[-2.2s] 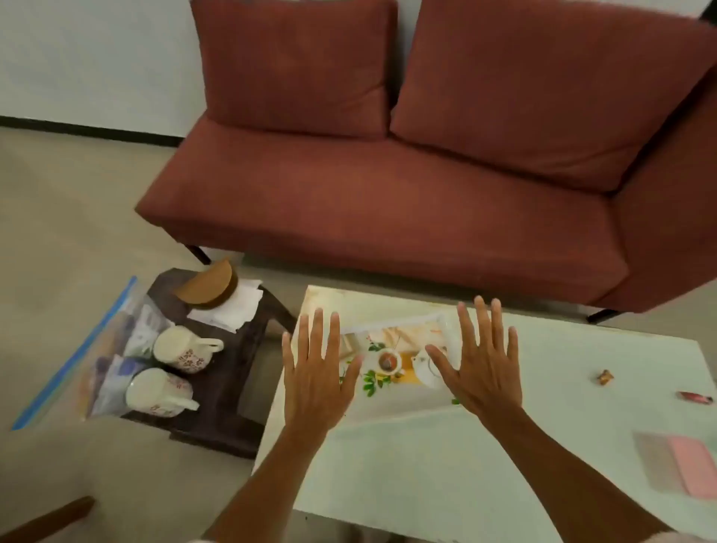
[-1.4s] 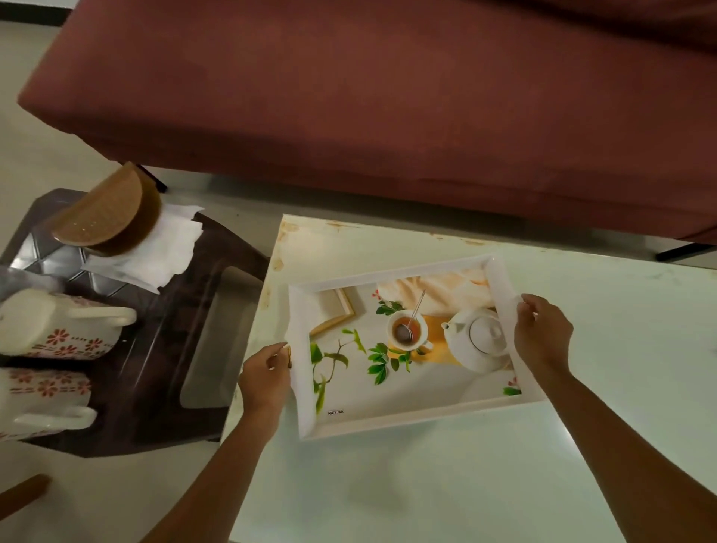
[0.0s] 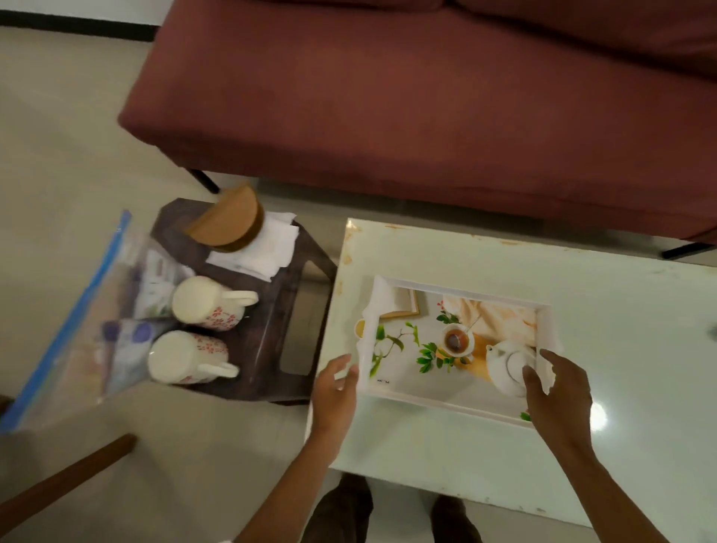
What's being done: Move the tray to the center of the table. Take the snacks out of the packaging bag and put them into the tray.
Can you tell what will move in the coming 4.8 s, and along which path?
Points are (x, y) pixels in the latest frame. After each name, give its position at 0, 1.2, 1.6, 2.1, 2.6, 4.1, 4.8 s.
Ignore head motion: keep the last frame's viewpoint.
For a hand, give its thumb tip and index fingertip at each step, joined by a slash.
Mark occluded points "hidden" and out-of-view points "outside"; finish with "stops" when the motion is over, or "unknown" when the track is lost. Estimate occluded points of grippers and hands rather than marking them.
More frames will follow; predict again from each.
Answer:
clear zip bag with blue seal: (101, 325) (66, 292) outside (237, 442) (476, 503) (344, 463) (410, 451)
left hand: (355, 367)/(352, 356) outside outside (195, 366)/(240, 357) (437, 447)/(479, 486) (268, 478)/(310, 462) (382, 456)/(403, 471)
right hand: (527, 371)/(541, 352) (160, 328)/(204, 291) outside (164, 402)/(169, 395) (481, 478)/(471, 511) (335, 459)/(356, 412) (550, 503)/(545, 479)

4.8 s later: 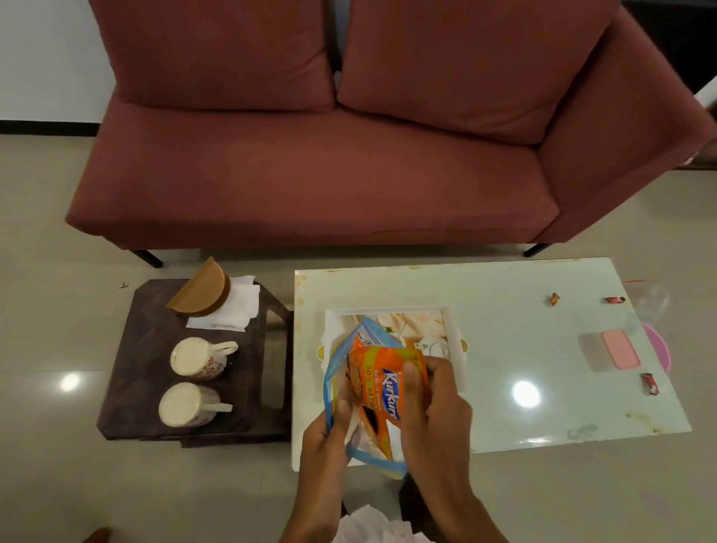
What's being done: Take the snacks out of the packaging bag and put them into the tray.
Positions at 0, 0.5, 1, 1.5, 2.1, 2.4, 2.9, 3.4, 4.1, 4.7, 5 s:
clear zip bag with blue seal: (364, 397) (398, 398) (407, 393) (401, 388) (377, 410) (369, 407) (372, 398) (400, 395) (396, 401) (390, 421) (360, 409)
orange Kurkure snack packet: (384, 386) (478, 321) (443, 317) (454, 312) stops
orange Kurkure snack packet: hidden hidden hidden hidden (376, 423) (370, 402) (475, 363) (462, 371) stops
pink snack packet: (373, 377) (373, 377) (373, 377) (373, 377) (373, 377) (373, 377) (373, 377) (373, 377) (373, 377) (375, 404) (364, 395)
left hand: (348, 396)/(361, 402) (367, 404)/(382, 396) (379, 380)/(386, 385) (372, 378)/(375, 378) (354, 405)/(352, 412) (348, 397)/(355, 397) (342, 393)/(345, 387) (379, 377)/(373, 386) (368, 392)/(364, 386) (356, 417)/(355, 413) (331, 388)/(341, 395)
right hand: (405, 369)/(407, 366) (495, 299)/(495, 303) (453, 295)/(456, 295) (428, 347)/(426, 350) (383, 409)/(388, 414) (373, 390)/(380, 390) (505, 355)/(502, 353) (478, 359)/(479, 360) (410, 396)/(406, 384) (382, 406)/(383, 391) (372, 405)/(376, 388)

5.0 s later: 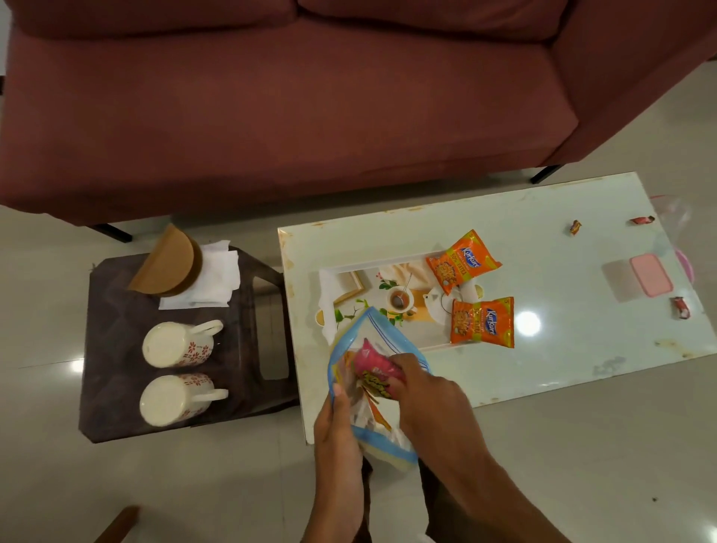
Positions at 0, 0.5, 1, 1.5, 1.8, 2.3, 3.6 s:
clear zip bag with blue seal: (375, 390) (382, 367) (414, 377) (420, 373) (416, 385) (411, 406) (381, 383)
pink snack packet: (376, 368) (487, 260) (446, 263) stops
orange Kurkure snack packet: hidden (395, 350) (395, 350) (395, 350) (395, 350) (385, 361) (461, 326)
left hand: (336, 373)/(349, 374) (339, 366)/(345, 352) (373, 366)/(376, 361) (402, 352)/(381, 357) (376, 377)/(388, 368) (376, 372)/(370, 381) (338, 387)/(353, 373)
right hand: (389, 383)/(391, 362) (510, 261)/(509, 257) (461, 261)/(461, 256) (479, 253)/(479, 248) (420, 354)/(412, 353) (399, 379)/(392, 377) (478, 318)/(475, 316)

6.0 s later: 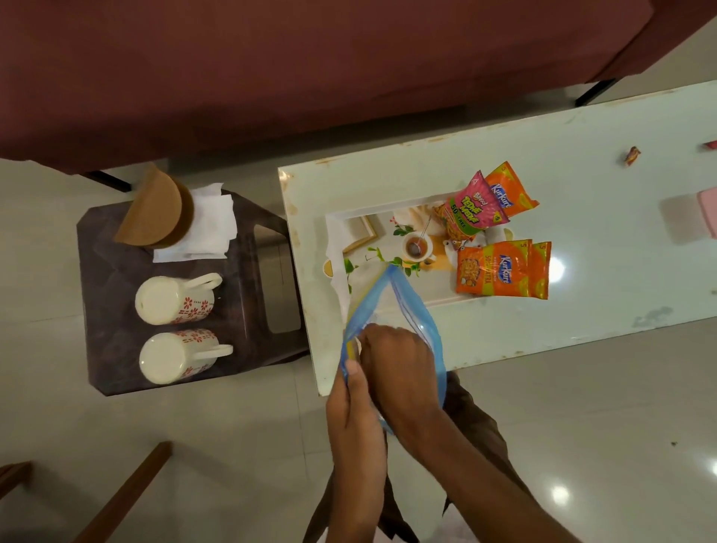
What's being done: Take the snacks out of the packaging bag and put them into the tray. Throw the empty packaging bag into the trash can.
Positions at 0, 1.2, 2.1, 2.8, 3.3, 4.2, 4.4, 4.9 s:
clear zip bag with blue seal: (394, 336) (412, 376) (576, 388) outside outside outside outside outside
left hand: (352, 360)/(363, 339) (362, 371)/(371, 362) (571, 331)/(576, 340) (698, 352)/(697, 338) outside outside outside outside
right hand: (361, 341)/(366, 350) (495, 261)/(497, 259) (543, 381)/(549, 308) outside outside outside outside outside

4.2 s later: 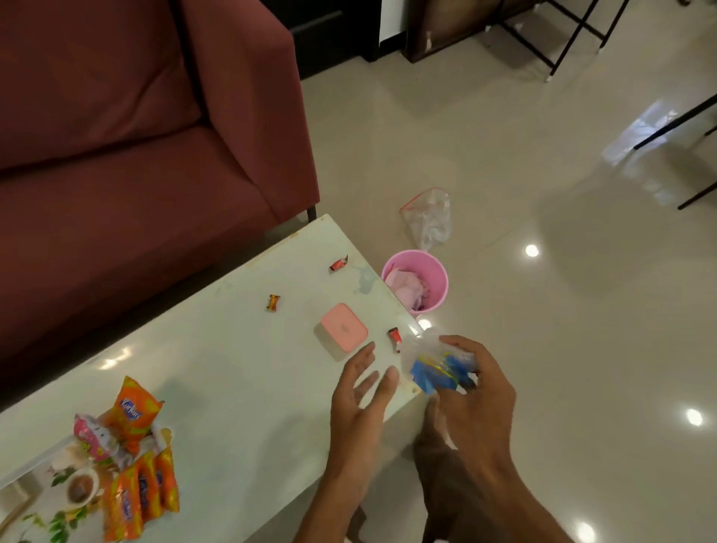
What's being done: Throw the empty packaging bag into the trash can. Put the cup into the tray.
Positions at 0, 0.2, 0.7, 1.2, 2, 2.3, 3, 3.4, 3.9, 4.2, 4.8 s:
clear zip bag with blue seal: (437, 365) (431, 305) (456, 261) (409, 292) (388, 315) hidden hidden hidden hidden hidden hidden
left hand: (397, 367)/(378, 342) (442, 305)/(432, 289) (464, 259)/(456, 242) (425, 295)/(420, 291) (285, 472)/(278, 456) outside outside outside outside outside outside
right hand: (423, 370)/(442, 344) (423, 335)/(432, 300) (455, 271)/(454, 258) (418, 296)/(423, 288) (402, 353)/(399, 341) (296, 478)/(295, 446) outside outside outside outside outside

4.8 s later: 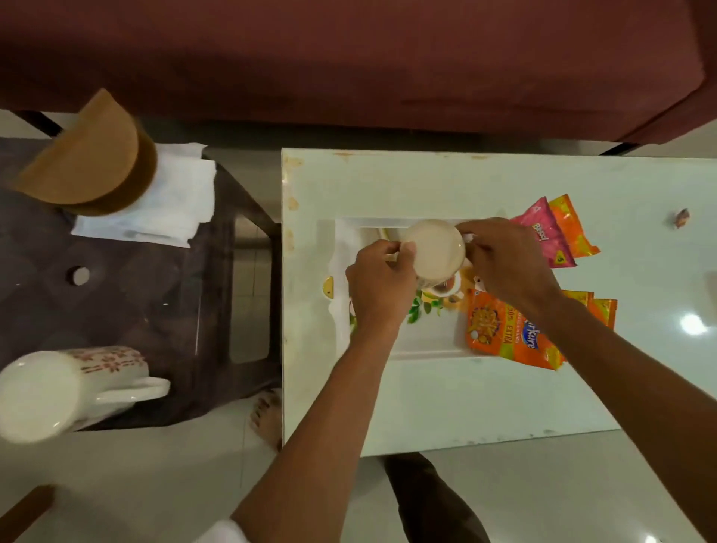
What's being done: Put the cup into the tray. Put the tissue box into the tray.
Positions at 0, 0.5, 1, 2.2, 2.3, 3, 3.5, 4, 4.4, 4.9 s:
white mug with red flowers: (432, 251) (446, 246) stops
white mug with red flowers: (73, 392) (73, 392) (73, 392) (95, 381) (137, 369) (443, 316) stops
left hand: (407, 241)/(406, 248) (430, 237)/(423, 245) (426, 241)/(419, 244) (24, 373)/(51, 359) (73, 357)/(93, 340) (427, 291)/(423, 283) (431, 292)/(424, 285) (364, 296)/(363, 284) (43, 281)/(48, 263) (128, 183)/(104, 127)
right hand: (470, 239)/(458, 244) (488, 233)/(462, 224) (482, 233)/(462, 225) (164, 397)/(162, 379) (201, 386)/(202, 364) (458, 345)/(463, 336) (462, 345)/(465, 334) (477, 344)/(481, 312) (272, 281)/(274, 253) (169, 262)/(190, 211)

